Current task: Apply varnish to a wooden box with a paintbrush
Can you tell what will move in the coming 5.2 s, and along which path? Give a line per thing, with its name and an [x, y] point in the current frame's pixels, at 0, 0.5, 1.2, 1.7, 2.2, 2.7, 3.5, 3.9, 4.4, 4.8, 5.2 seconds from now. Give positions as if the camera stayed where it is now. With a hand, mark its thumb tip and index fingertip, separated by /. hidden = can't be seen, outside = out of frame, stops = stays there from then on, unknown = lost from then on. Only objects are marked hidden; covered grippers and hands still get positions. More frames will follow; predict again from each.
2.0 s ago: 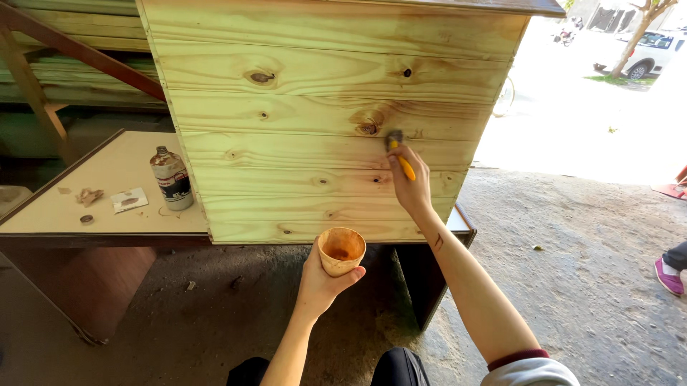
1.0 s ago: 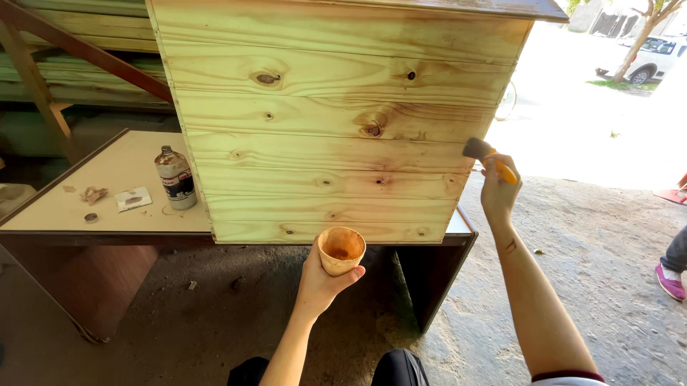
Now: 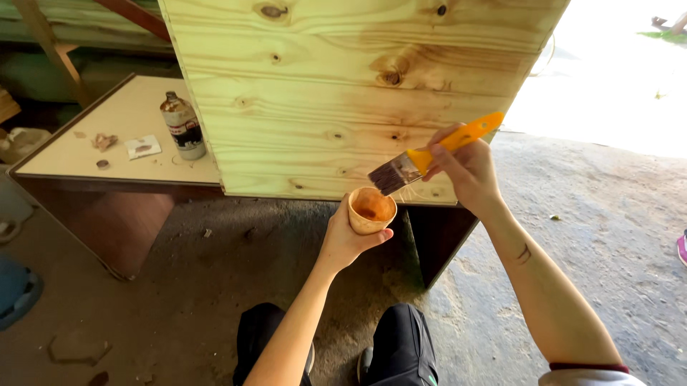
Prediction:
yellow-handled paintbrush: [432, 155] [382, 191] [381, 185] [380, 181] [394, 168] [450, 133] [432, 149] [466, 153] [515, 164] [455, 158] [408, 158]
stained varnish cup: [370, 210] [371, 219] [369, 218] [367, 215] [359, 213] [358, 209] [357, 207] [353, 209] [353, 212] stops
left hand: [393, 237]/[370, 204] [394, 243]/[371, 204] [391, 241]/[368, 206] [391, 240]/[366, 208] [382, 236]/[356, 205] [382, 231]/[357, 202] [381, 228]/[356, 199] [378, 231]/[353, 201] [379, 235]/[355, 205] stops
right hand: [434, 145]/[431, 142] [373, 194]/[374, 192] [374, 186]/[374, 185] [376, 181]/[372, 174] [388, 164]/[384, 158] [459, 127]/[458, 124] [435, 149]/[437, 144] [469, 153]/[473, 146] [515, 162]/[522, 160] [449, 161]/[454, 159] [404, 161]/[401, 156]

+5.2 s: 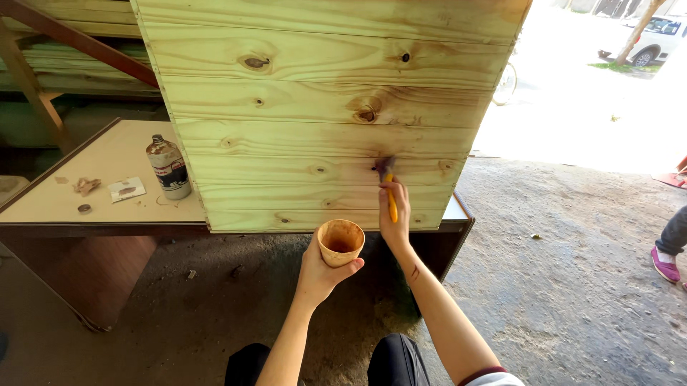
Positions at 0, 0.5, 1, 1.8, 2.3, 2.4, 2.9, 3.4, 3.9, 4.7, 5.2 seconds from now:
yellow-handled paintbrush: [389, 186] [363, 185] [430, 186] [418, 197] [345, 192] [340, 194] [413, 192] [474, 196] [428, 181] [376, 187] [334, 211]
stained varnish cup: [340, 242] [342, 240] [341, 238] [342, 240] [343, 242] [342, 241] [334, 240] [334, 241] [331, 242] [310, 248] [280, 280]
left hand: [364, 263]/[340, 234] [368, 260]/[343, 230] [367, 258]/[342, 230] [367, 261]/[342, 234] [369, 262]/[344, 233] [368, 262]/[343, 232] [362, 262]/[336, 232] [360, 262]/[334, 232] [356, 261]/[332, 231] [340, 265]/[310, 233] [303, 300]/[277, 270]
right hand: [385, 189]/[381, 185] [360, 190]/[356, 187] [428, 190]/[426, 188] [412, 201]/[409, 199] [343, 198]/[340, 197] [337, 199]/[334, 197] [412, 195]/[410, 193] [469, 199]/[469, 196] [422, 184]/[420, 182] [376, 189]/[373, 183] [338, 202]/[333, 204]

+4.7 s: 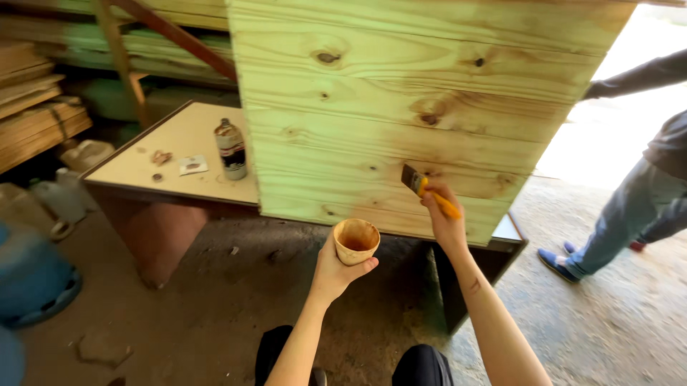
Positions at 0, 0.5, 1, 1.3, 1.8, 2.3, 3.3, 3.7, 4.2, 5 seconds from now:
yellow-handled paintbrush: [428, 190] [385, 208] [309, 263] [291, 283] [285, 295] [283, 288] [277, 283] [276, 280] [270, 280] [300, 233]
stained varnish cup: [355, 241] [323, 267] [296, 295] [290, 304] [288, 309] [285, 308] [279, 305] [276, 304] [268, 304] [271, 259]
left hand: [383, 262]/[357, 227] [342, 290]/[321, 258] [317, 317]/[296, 279] [311, 326]/[290, 287] [310, 329]/[287, 293] [305, 329]/[282, 293] [300, 323]/[277, 292] [298, 321]/[275, 291] [291, 320]/[267, 292] [295, 271]/[272, 248]
right hand: [428, 192]/[426, 186] [391, 200]/[385, 200] [308, 258]/[303, 259] [285, 287]/[280, 281] [275, 303]/[273, 294] [276, 296]/[274, 287] [271, 285]/[274, 279] [270, 284]/[273, 277] [265, 283]/[266, 279] [300, 229]/[295, 226]

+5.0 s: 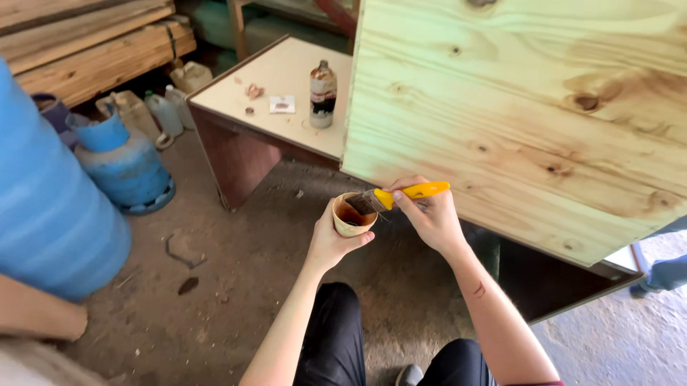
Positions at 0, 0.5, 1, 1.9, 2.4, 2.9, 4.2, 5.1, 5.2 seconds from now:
yellow-handled paintbrush: [394, 197] [433, 147] [462, 41] outside outside outside outside outside outside
stained varnish cup: [354, 216] [375, 176] [379, 138] [375, 139] [379, 147] [377, 150] [358, 146] [365, 113] [367, 116]
left hand: [377, 235]/[356, 204] [400, 199]/[375, 164] [405, 164]/[381, 126] [398, 161]/[380, 125] [400, 169]/[385, 138] [398, 172]/[384, 138] [382, 169]/[363, 131] [388, 138]/[367, 94] [390, 143]/[369, 99]
right hand: [395, 193]/[390, 189] [447, 142]/[441, 140] [469, 37]/[478, 36] outside outside outside outside outside outside

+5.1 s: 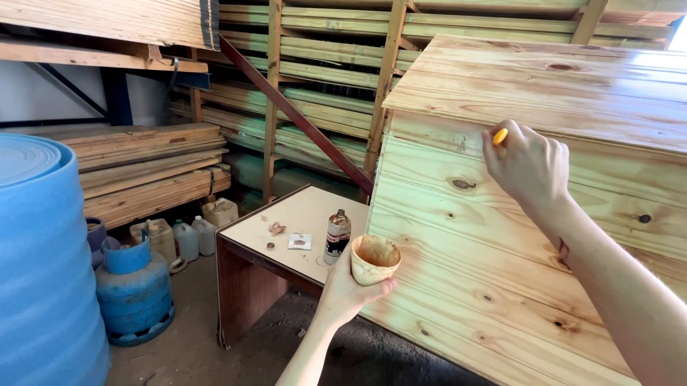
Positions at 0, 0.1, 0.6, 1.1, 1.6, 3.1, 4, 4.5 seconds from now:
yellow-handled paintbrush: [500, 137] [503, 141] [439, 139] [394, 137] [435, 138] [443, 141] [418, 132] [490, 142]
stained varnish cup: [375, 259] [377, 262] [381, 266] [376, 251] [376, 253] [368, 256] [360, 259] [364, 264]
left hand: [394, 282]/[376, 244] [396, 286]/[378, 248] [402, 290]/[383, 251] [399, 278]/[379, 245] [402, 277]/[381, 247] [397, 283]/[375, 250] [385, 281]/[367, 253] [390, 285]/[370, 258]
right hand: [488, 132]/[501, 139] [497, 133]/[512, 145] [433, 147]/[440, 145] [388, 140]/[392, 132] [430, 138]/[429, 134] [437, 152]/[442, 144] [414, 143]/[413, 135] [484, 152]/[483, 144]

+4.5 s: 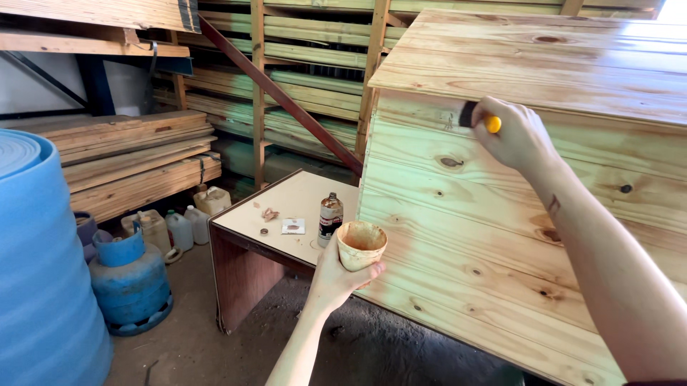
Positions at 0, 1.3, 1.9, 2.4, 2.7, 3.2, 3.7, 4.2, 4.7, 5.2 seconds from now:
yellow-handled paintbrush: [483, 120] [418, 131] [376, 134] [451, 141] [513, 151] [588, 153] [484, 144] [426, 133] [385, 126] [445, 123]
stained varnish cup: [361, 246] [362, 251] [347, 250] [356, 254] [361, 255] [364, 259] [364, 258] [355, 258] [344, 258] [348, 260]
left hand: [387, 265]/[367, 240] [387, 272]/[365, 243] [378, 273]/[354, 241] [384, 276]/[362, 245] [383, 277]/[367, 243] [386, 280]/[371, 247] [392, 289]/[369, 250] [380, 281]/[359, 252] [370, 284]/[349, 253] [369, 281]/[353, 249]
right hand: [477, 130]/[476, 122] [410, 143]/[415, 133] [371, 139]/[372, 133] [446, 152]/[447, 147] [512, 158]/[507, 155] [584, 155]/[591, 151] [475, 152]/[483, 145] [421, 138]/[426, 130] [379, 126]/[375, 122] [438, 126]/[429, 122]

